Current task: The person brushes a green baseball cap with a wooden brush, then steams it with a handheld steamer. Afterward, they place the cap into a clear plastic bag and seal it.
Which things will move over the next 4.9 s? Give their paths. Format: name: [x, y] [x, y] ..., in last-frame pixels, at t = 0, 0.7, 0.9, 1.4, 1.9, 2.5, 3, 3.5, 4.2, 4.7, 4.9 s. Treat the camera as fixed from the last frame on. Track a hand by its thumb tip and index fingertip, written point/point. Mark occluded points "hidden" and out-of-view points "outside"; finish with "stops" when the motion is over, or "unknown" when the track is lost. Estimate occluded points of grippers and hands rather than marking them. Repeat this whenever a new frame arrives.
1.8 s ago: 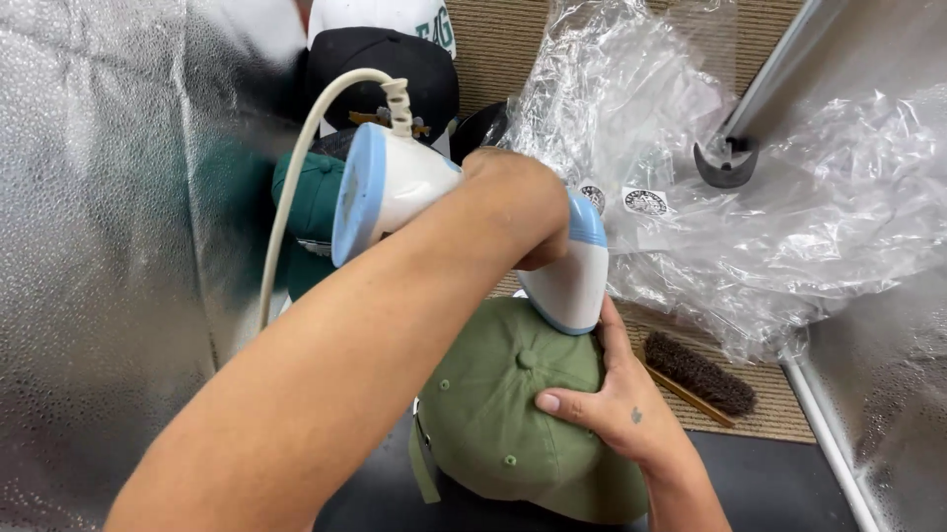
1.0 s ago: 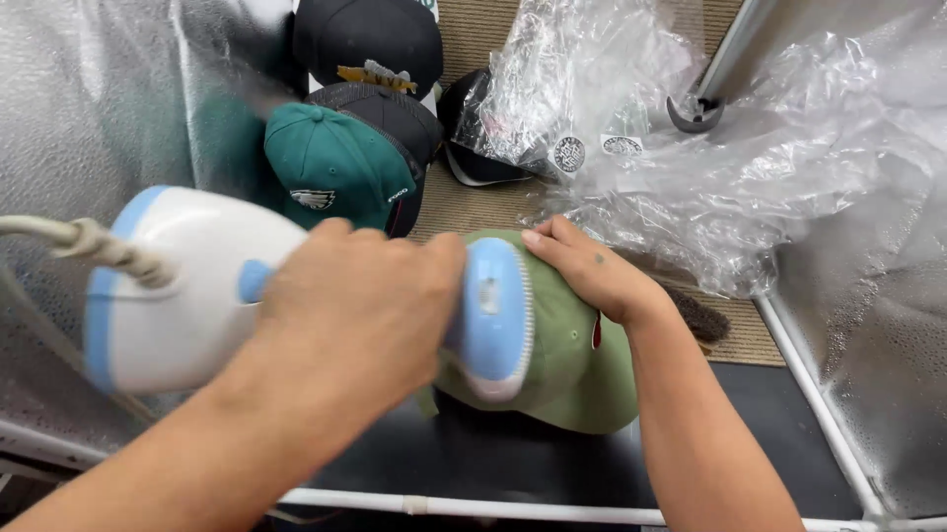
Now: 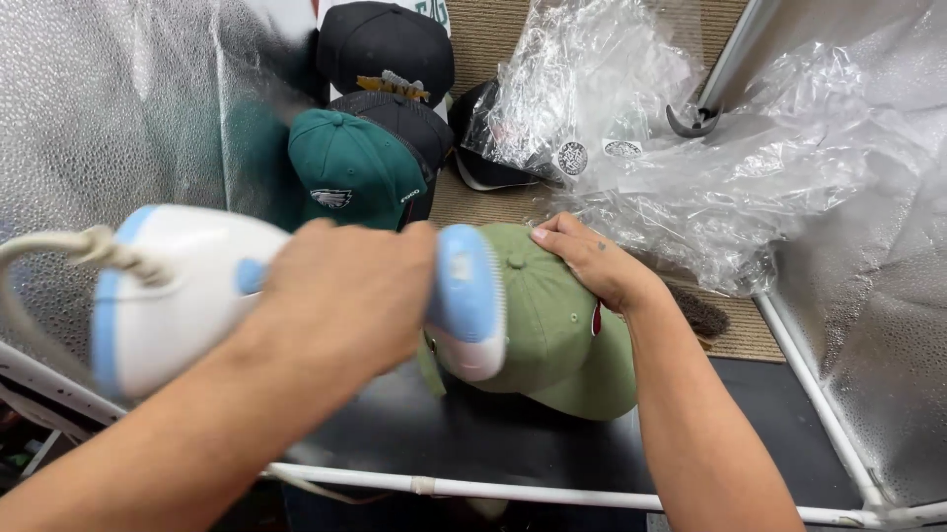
green baseball cap: [533, 318] [534, 315] [529, 316] [520, 319] [524, 319] [551, 331] [531, 332] [534, 319] [531, 317] [519, 311] [521, 308]
white and blue handheld steamer: [303, 296] [333, 406] [313, 429] [395, 451] [331, 421] [388, 299] [360, 270] [322, 411] [301, 297] [369, 168] [428, 135]
left hand: [394, 296]/[408, 267] [410, 394]/[422, 355] [376, 438]/[368, 393] [443, 454]/[457, 419] [393, 461]/[378, 384] [473, 318]/[478, 283] [435, 269]/[424, 241] [372, 403]/[374, 382] [355, 307]/[350, 265] [413, 184]/[410, 194] [474, 173]/[465, 163]
right hand: [538, 232]/[540, 247] [537, 234]/[538, 247] [534, 233]/[538, 247] [534, 235]/[537, 246] [533, 236]/[539, 249] [541, 240]/[545, 252] [538, 236]/[536, 237] [538, 233]/[540, 245] [539, 228]/[541, 248] [540, 303]/[581, 245] [543, 310]/[606, 242]

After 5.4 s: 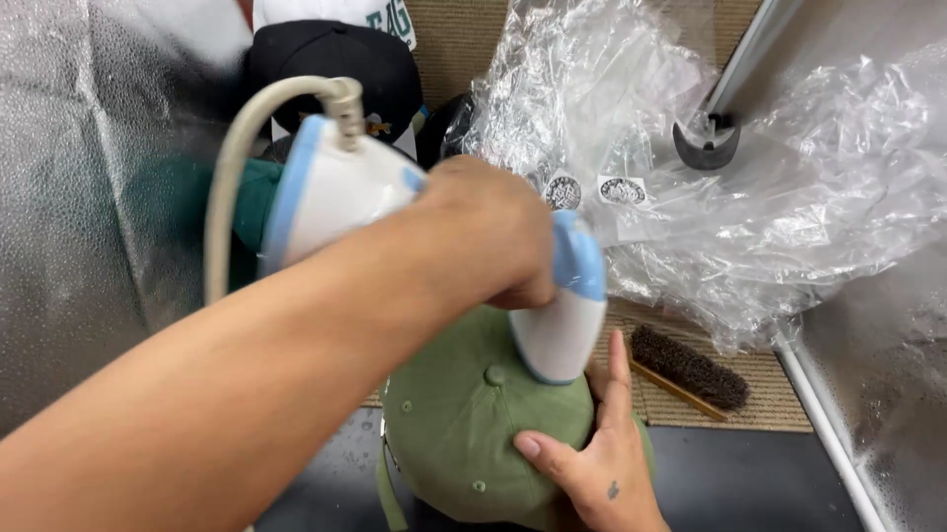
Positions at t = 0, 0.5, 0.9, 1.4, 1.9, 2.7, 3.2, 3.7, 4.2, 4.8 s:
white and blue handheld steamer: [436, 236] [433, 233] [370, 229] [435, 203] [274, 332] [327, 481] [314, 491] [306, 509] [313, 443] [301, 500]
left hand: [507, 282]/[502, 269] [502, 278]/[493, 273] [447, 275]/[434, 260] [465, 248]/[469, 225] [329, 344]/[324, 317] [358, 454]/[373, 430] [360, 426]/[371, 424] [355, 463]/[368, 457] [363, 385]/[358, 400] [364, 444]/[350, 465]
right hand: [524, 439]/[623, 331] [523, 437]/[635, 336] [522, 437]/[632, 334] [526, 438]/[619, 336] [573, 412]/[620, 321] [574, 339]/[540, 299] [507, 314]/[497, 294] [511, 317]/[505, 294] [510, 315]/[504, 303] [522, 309]/[511, 296]

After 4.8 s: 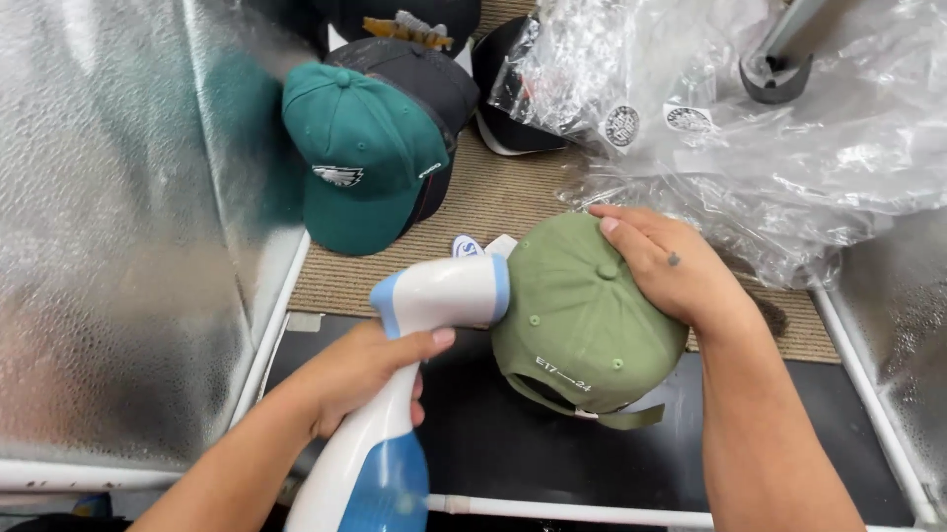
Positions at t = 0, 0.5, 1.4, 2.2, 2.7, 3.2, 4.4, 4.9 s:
green baseball cap: [589, 313] [595, 317] [599, 321] [594, 268] [617, 318] [591, 318] [589, 349] [624, 370]
white and blue handheld steamer: [392, 384] [393, 333] [489, 142] [456, 319] [391, 327] [259, 352] [285, 382] [465, 327]
left hand: [453, 336]/[431, 360] [456, 295]/[439, 296] [569, 198]/[536, 152] [582, 335]/[583, 319] [515, 317]/[517, 308] [361, 327]/[380, 321] [419, 377]/[379, 324] [568, 347]/[567, 360]
right hand: [610, 219]/[590, 212] [619, 221]/[594, 213] [668, 196]/[639, 175] [636, 205]/[600, 212] [638, 208]/[600, 216] [650, 202]/[606, 226] [694, 308]/[680, 272] [602, 225]/[566, 208]

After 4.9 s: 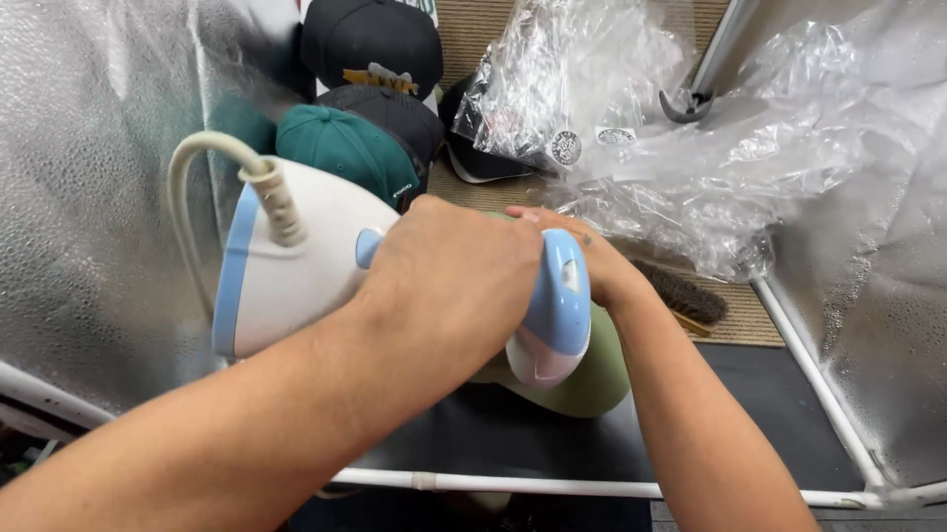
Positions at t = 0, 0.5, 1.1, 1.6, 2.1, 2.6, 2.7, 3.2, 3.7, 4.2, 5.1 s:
green baseball cap: [562, 332] [540, 327] [519, 311] [521, 308] [507, 323] [505, 321] [497, 317] [503, 319] [502, 320] [508, 333] [505, 300]
white and blue handheld steamer: [407, 273] [367, 267] [308, 401] [232, 377] [262, 370] [334, 358] [341, 351] [338, 355] [333, 362] [406, 269] [498, 272]
left hand: [492, 288]/[492, 300] [439, 262]/[453, 255] [387, 359]/[378, 374] [313, 330]/[319, 338] [338, 338]/[336, 338] [373, 330]/[382, 346] [388, 321]/[397, 333] [381, 339]/[388, 339] [378, 344]/[381, 344] [485, 283]/[492, 261] [571, 295]/[567, 296]
right hand: [527, 204]/[506, 200] [523, 219]/[499, 216] [529, 214]/[502, 212] [559, 230]/[540, 252] [580, 331]/[572, 342] [537, 215]/[528, 202] [535, 209]/[520, 197] [549, 207]/[530, 197] [548, 205]/[528, 198] [556, 206]/[527, 204] [542, 206]/[524, 198]

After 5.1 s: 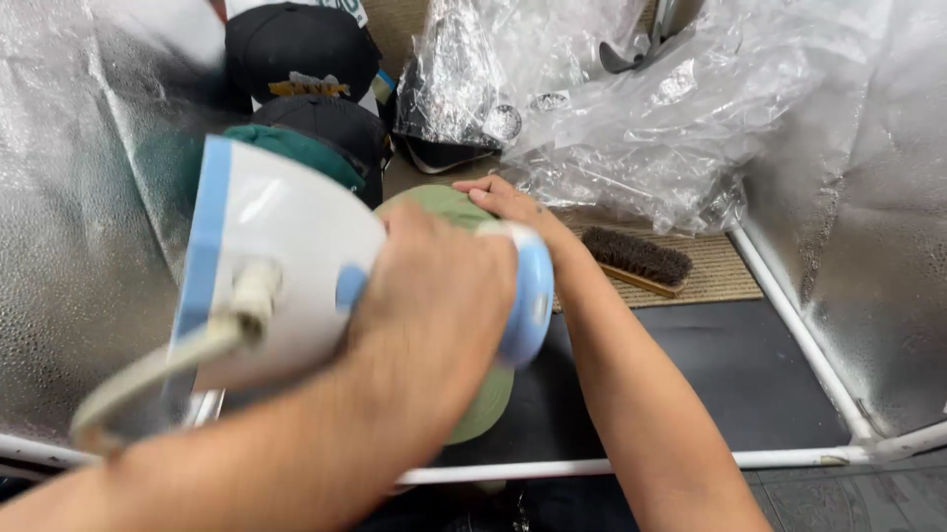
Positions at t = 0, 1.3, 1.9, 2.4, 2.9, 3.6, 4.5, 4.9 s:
green baseball cap: [451, 296] [406, 328] [400, 332] [421, 330] [434, 331] stops
white and blue handheld steamer: [363, 281] [194, 250] [216, 252] [208, 250] stops
wooden brush: [636, 260] [636, 260] [636, 260] [636, 260] [621, 285] [338, 346] [480, 194] [434, 168]
left hand: [457, 292]/[463, 292] [206, 221]/[159, 221] [250, 233]/[189, 240] [378, 390]/[367, 364] [384, 395]/[374, 363] [384, 404]/[367, 371] stops
right hand: [471, 195]/[458, 188] [479, 263]/[484, 250] [476, 299]/[471, 293] [481, 269]/[475, 261] [570, 274]/[586, 220] [343, 385]/[332, 368] [456, 184]/[461, 202] [430, 185]/[429, 166]

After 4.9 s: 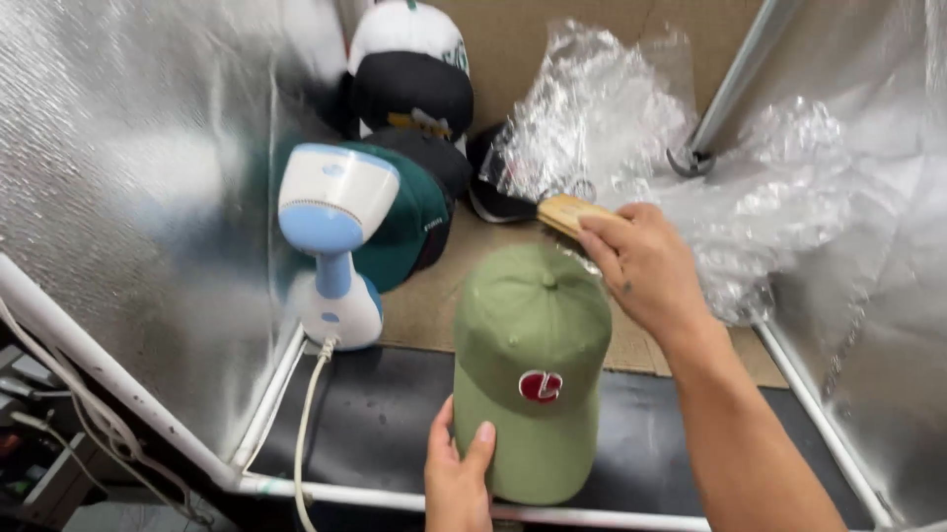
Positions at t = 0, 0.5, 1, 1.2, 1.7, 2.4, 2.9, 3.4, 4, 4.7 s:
wooden brush: [584, 225] [510, 239] [585, 243] [501, 311] [560, 255] [622, 344] [597, 364] [642, 438] [560, 336] [702, 358]
left hand: [485, 425]/[457, 396] [480, 424]/[454, 395] [485, 431]/[456, 401] [485, 425]/[459, 398] [490, 426]/[463, 396] [483, 431]/[461, 404] [476, 434]/[473, 410] [464, 440]/[467, 432] [461, 436]/[468, 426] [461, 436]/[469, 425]
right hand: [587, 237]/[581, 222] [510, 226]/[505, 230] [596, 256]/[590, 244] [516, 333]/[499, 319] [587, 291]/[577, 279] [637, 339]/[631, 322] [603, 419]/[612, 385] [657, 485]/[641, 438] [569, 374]/[560, 342] [732, 359]/[721, 361]

